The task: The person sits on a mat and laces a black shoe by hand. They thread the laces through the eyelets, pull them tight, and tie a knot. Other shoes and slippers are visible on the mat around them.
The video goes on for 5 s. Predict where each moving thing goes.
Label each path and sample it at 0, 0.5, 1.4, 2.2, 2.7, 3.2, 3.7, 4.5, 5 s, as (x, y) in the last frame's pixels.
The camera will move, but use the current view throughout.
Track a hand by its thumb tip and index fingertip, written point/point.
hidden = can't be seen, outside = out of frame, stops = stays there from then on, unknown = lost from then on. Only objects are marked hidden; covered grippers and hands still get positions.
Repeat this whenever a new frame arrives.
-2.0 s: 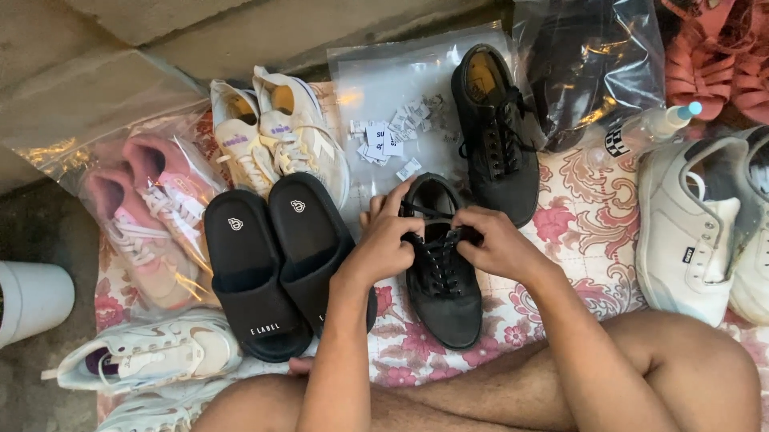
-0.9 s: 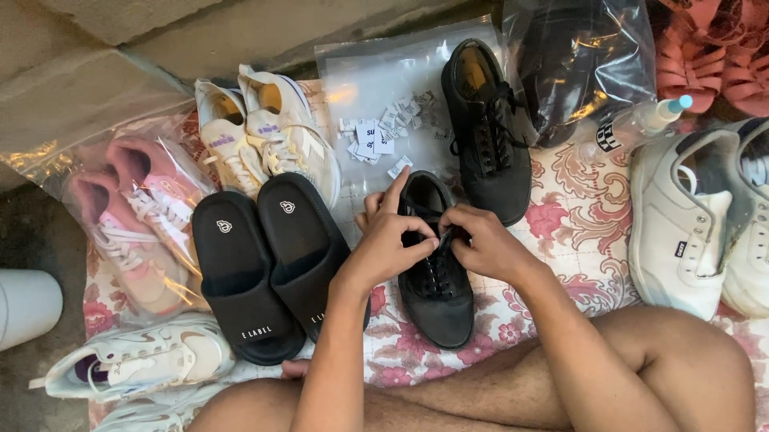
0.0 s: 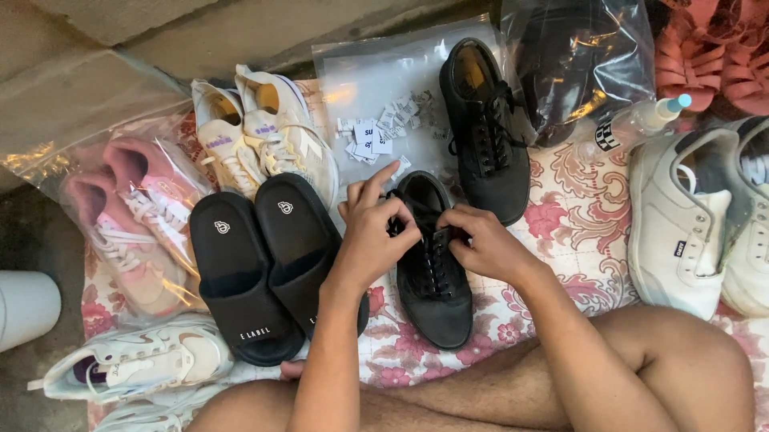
black lace-up sneaker: (431, 262) (433, 262) (415, 290) (424, 268) (426, 272) (430, 278) (431, 270) (432, 267) (430, 275)
black shoelace: (429, 235) (425, 229) (421, 293) (436, 285) (475, 252) (447, 255) (438, 243) (434, 261) (434, 285)
left hand: (412, 225)/(404, 231) (373, 217)/(379, 193) (468, 411)/(478, 388) (424, 267)/(409, 259) (425, 267)/(415, 265) (421, 268)/(416, 262) (430, 270)/(432, 270) (430, 280)/(430, 271) (430, 304)/(431, 299)
right hand: (457, 241)/(436, 228) (461, 241)/(456, 182) (445, 306)/(434, 298) (466, 348)/(454, 347) (551, 275)/(563, 266) (443, 249)/(444, 217) (443, 247)/(445, 225) (440, 260)/(433, 264) (445, 284)/(436, 287)

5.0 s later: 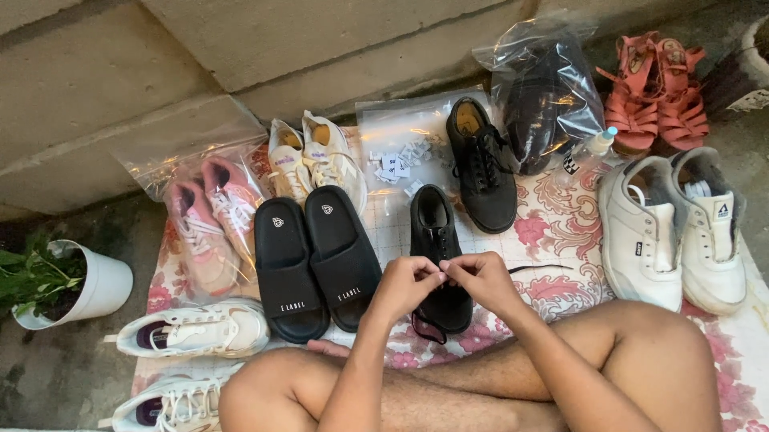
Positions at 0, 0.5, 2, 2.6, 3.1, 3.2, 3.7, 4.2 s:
black shoelace: (442, 269) (439, 264) (422, 262) (438, 254) (437, 262) (438, 262) (413, 254) (403, 254)
left hand: (439, 282)/(439, 280) (423, 264)/(430, 268) (404, 225)/(417, 224) (435, 236)/(449, 242) (442, 250)/(440, 274) (444, 249)/(443, 275) (378, 218)/(402, 218) (360, 213)/(380, 210)
right hand: (451, 269)/(444, 272) (445, 262)/(438, 271) (430, 289)/(431, 311) (441, 276)/(440, 297) (437, 280)/(436, 299) (440, 277)/(439, 297) (434, 281)/(435, 303) (430, 285)/(431, 306)

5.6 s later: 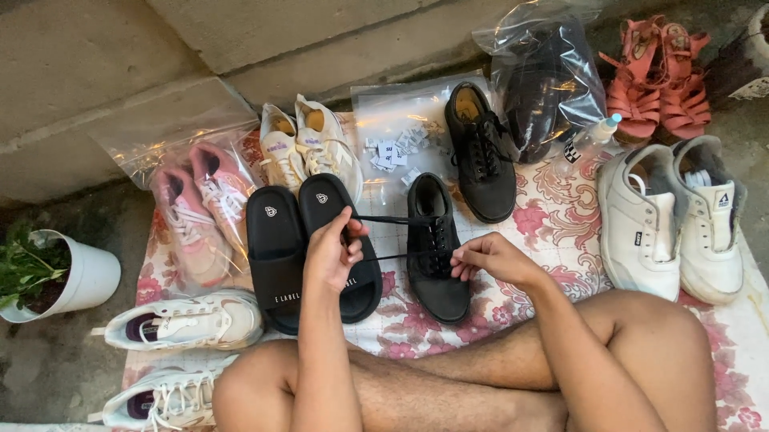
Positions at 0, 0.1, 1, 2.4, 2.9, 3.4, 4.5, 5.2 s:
black shoelace: (394, 238) (397, 239) (473, 248) (452, 277) (460, 293) (456, 268) (438, 258) (442, 264)
left hand: (346, 209)/(358, 225) (357, 211)/(366, 232) (499, 308)/(483, 327) (469, 320)/(479, 336) (464, 343)/(452, 371) (459, 282)/(475, 309) (443, 231)/(464, 238) (428, 225)/(452, 233)
right hand: (459, 255)/(453, 264) (465, 253)/(459, 263) (487, 215)/(480, 219) (443, 250)/(439, 262) (444, 247)/(439, 263) (459, 239)/(453, 264) (441, 291)/(441, 295) (440, 312)/(451, 317)

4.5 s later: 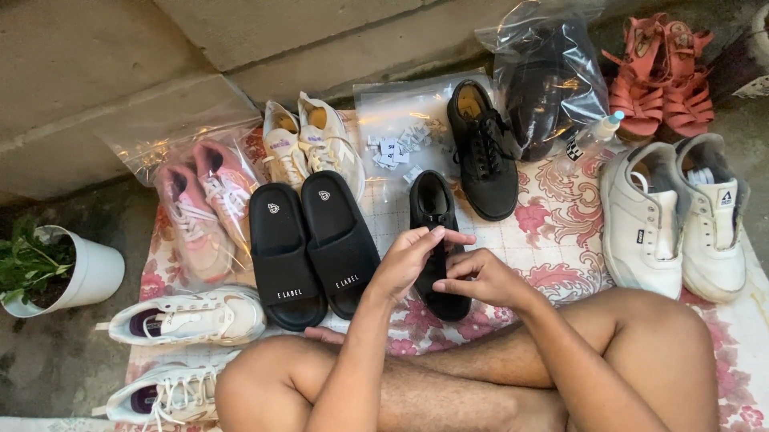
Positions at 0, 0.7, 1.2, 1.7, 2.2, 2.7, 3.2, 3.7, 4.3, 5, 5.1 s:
black shoelace: (440, 256) (444, 261) (444, 263) (461, 278) (466, 293) (443, 246) (441, 246) (444, 246) (458, 240) (451, 232) (450, 233)
left hand: (445, 228)/(466, 235) (430, 222)/(454, 230) (426, 218)/(449, 225) (484, 288)/(482, 314) (486, 340)/(457, 352) (446, 243)/(437, 246) (432, 239)/(429, 243) (415, 238)/(434, 209) (426, 224)/(432, 214) (434, 227)/(434, 211) (443, 238)/(445, 219)
right hand: (443, 289)/(443, 293) (441, 310)/(453, 315) (444, 323)/(459, 326) (473, 286)/(467, 295) (448, 253)/(459, 261) (450, 244)/(452, 242) (452, 252)/(451, 240) (454, 247)/(459, 242) (467, 242)/(468, 241) (463, 239)/(463, 239) (462, 238)/(459, 240)

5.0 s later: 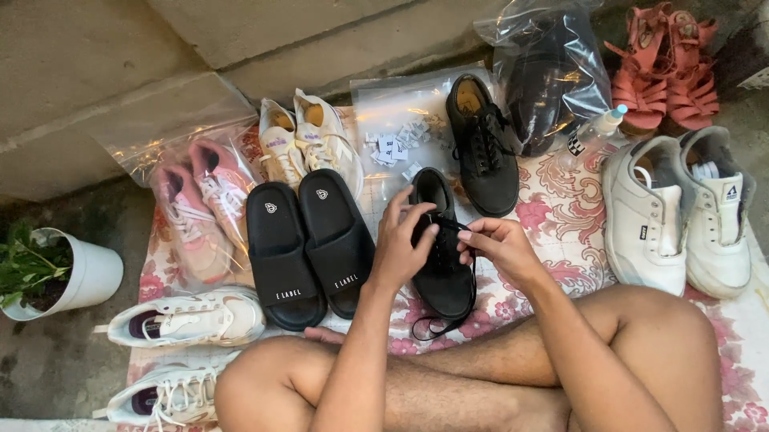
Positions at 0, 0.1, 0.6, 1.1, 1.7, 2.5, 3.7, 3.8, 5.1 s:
black shoelace: (451, 228) (450, 229) (450, 238) (446, 241) (439, 238) (437, 252) (418, 238) (420, 233) (417, 242)
left hand: (434, 224)/(434, 207) (443, 235)/(445, 216) (445, 226)/(449, 223) (444, 240)/(452, 217) (435, 219)/(435, 204) (432, 245)/(434, 254) (377, 198)/(390, 193) (377, 196)/(411, 194) (385, 198)/(406, 195)
right hand: (463, 235)/(463, 236) (462, 235)/(460, 237) (460, 237)/(453, 244) (453, 242)/(448, 249) (447, 257)/(447, 267) (446, 252)/(444, 268) (444, 273)/(444, 289) (445, 266)/(443, 283) (436, 272)/(432, 285)

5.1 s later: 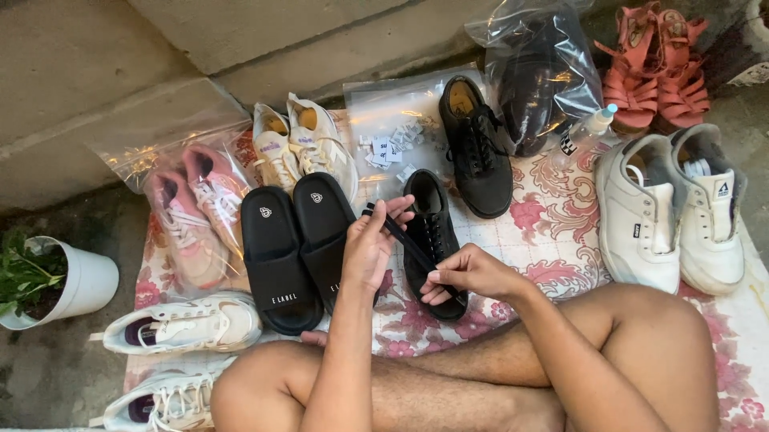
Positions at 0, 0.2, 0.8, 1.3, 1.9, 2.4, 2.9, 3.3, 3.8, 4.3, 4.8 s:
black shoelace: (412, 245) (413, 244) (420, 270) (461, 274) (471, 277) (475, 305) (421, 294) (395, 306) (384, 283) (401, 261) (424, 279)
left hand: (379, 201)/(401, 199) (385, 203)/(407, 203) (369, 209)/(387, 216) (449, 283)/(449, 305) (487, 313)/(490, 333) (449, 336)/(444, 359) (376, 322)/(368, 352) (313, 343)/(298, 373) (297, 289)/(279, 325) (329, 247)/(337, 285) (408, 281)/(396, 294)
right hand: (432, 275)/(428, 287) (435, 275)/(432, 286) (477, 291)/(483, 305) (481, 245)/(481, 253) (454, 243)/(453, 251) (460, 238)/(452, 242) (455, 239)/(450, 248) (458, 243)/(451, 248) (451, 250)/(446, 261) (451, 249)/(446, 263) (440, 272)/(442, 279)

